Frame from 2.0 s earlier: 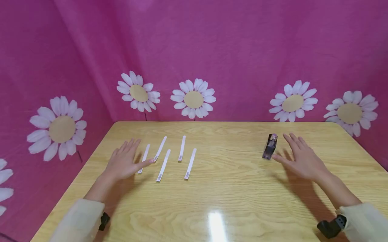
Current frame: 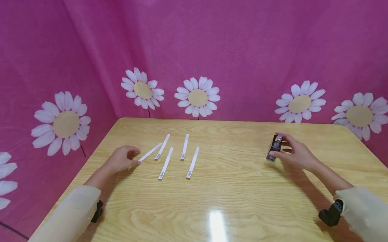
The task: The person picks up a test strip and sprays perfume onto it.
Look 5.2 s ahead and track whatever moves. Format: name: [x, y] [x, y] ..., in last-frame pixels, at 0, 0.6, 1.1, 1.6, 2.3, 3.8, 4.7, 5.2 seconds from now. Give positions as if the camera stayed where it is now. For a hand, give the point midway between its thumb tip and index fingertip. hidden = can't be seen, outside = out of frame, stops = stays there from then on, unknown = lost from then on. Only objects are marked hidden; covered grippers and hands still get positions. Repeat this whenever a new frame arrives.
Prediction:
dark glass perfume bottle: [275, 148] [274, 148] [275, 148] [275, 147] [271, 148] [260, 145] [242, 144] [241, 144]
white paper test strip: [149, 153] [148, 153] [148, 154] [146, 153] [148, 150] [186, 143] [202, 146] [203, 148]
left hand: [145, 156] [145, 158] [143, 160] [143, 161] [145, 157] [181, 151] [196, 154] [199, 156]
right hand: [273, 142] [272, 142] [272, 142] [273, 143] [270, 143] [258, 134] [236, 137] [234, 138]

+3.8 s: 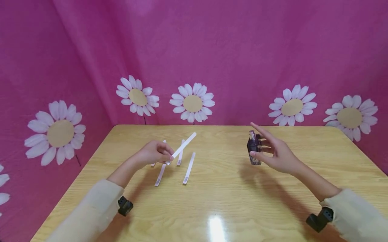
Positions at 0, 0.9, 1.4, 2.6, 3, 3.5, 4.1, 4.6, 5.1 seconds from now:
dark glass perfume bottle: [254, 149] [236, 148] [236, 148] [237, 150] [247, 149] [254, 150] [264, 149] stops
white paper test strip: [181, 148] [200, 151] [204, 153] [203, 155] [196, 155] [178, 152] [159, 150] [153, 149] [152, 146]
left hand: [177, 156] [191, 159] [195, 161] [193, 164] [184, 164] [170, 161] [153, 159] [148, 156] [143, 154]
right hand: [252, 137] [230, 141] [228, 142] [228, 144] [239, 144] [247, 144] [258, 144] stops

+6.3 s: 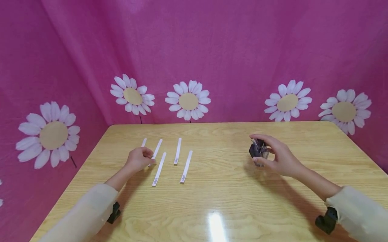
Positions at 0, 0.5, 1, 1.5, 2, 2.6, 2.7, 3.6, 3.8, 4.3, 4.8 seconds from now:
dark glass perfume bottle: [259, 152] [259, 152] [259, 153] [257, 152] [251, 151] [242, 147] [240, 145] [241, 145] [240, 147] [237, 146] [236, 146]
white paper test strip: [156, 152] [157, 151] [159, 150] [167, 149] [184, 151] [200, 147] [203, 147] [208, 144] [208, 144] [206, 144] [203, 146]
left hand: [158, 157] [156, 159] [157, 158] [163, 157] [177, 159] [190, 157] [192, 155] [197, 150] [197, 151] [195, 151] [192, 153]
right hand: [252, 147] [252, 147] [252, 148] [251, 147] [245, 146] [236, 142] [235, 140] [234, 140] [232, 142] [229, 141] [228, 141]

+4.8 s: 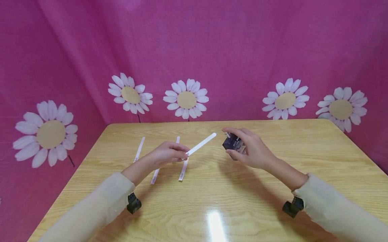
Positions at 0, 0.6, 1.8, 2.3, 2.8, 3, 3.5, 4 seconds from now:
dark glass perfume bottle: [234, 145] [245, 143] [249, 145] [249, 146] [250, 146] [250, 147] stops
white paper test strip: [201, 145] [180, 144] [152, 142] stops
white paper test strip: [155, 176] [155, 176] [155, 176] [155, 176] [155, 176] [155, 176] [154, 169] [155, 167]
left hand: [191, 152] [173, 152] [153, 148] [149, 152] [155, 163] [158, 168] [160, 173] [156, 172]
right hand: [226, 139] [237, 137] [241, 141] [241, 141] [242, 142] [243, 142] stops

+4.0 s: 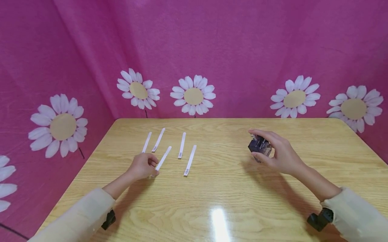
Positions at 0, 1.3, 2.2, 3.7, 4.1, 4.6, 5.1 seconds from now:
dark glass perfume bottle: [259, 147] [260, 147] [257, 148] [243, 145] [241, 144] [238, 143] [236, 143]
white paper test strip: [162, 160] [162, 159] [165, 159] [192, 147] [198, 146] [202, 146] [206, 145]
left hand: [162, 167] [160, 167] [162, 165] [186, 154] [189, 154] [192, 154] [195, 154]
right hand: [252, 141] [251, 143] [249, 142] [236, 140] [234, 139] [231, 138] [228, 138]

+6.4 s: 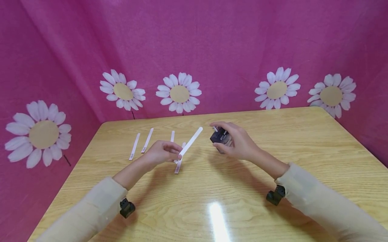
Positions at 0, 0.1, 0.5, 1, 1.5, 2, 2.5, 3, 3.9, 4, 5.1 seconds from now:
dark glass perfume bottle: [221, 138] [222, 138] [231, 137] [238, 137] [240, 137] [241, 138] [242, 138] [243, 138] [243, 139] [244, 139] [237, 140]
white paper test strip: [190, 143] [188, 144] [168, 148] [155, 151] [152, 153] [149, 165] stops
white paper test strip: [172, 136] [172, 136] [172, 136] [172, 136] [172, 136] [172, 136] [172, 136] [170, 143] [173, 141] [176, 143] [172, 148]
left hand: [185, 153] [183, 153] [168, 158] [158, 161] [156, 161] [157, 156] [169, 150] [174, 148] [173, 149] [174, 150] [174, 156]
right hand: [214, 134] [215, 134] [223, 133] [230, 131] [233, 131] [234, 132] [235, 132] [235, 132] [236, 133] [237, 133] [230, 134]

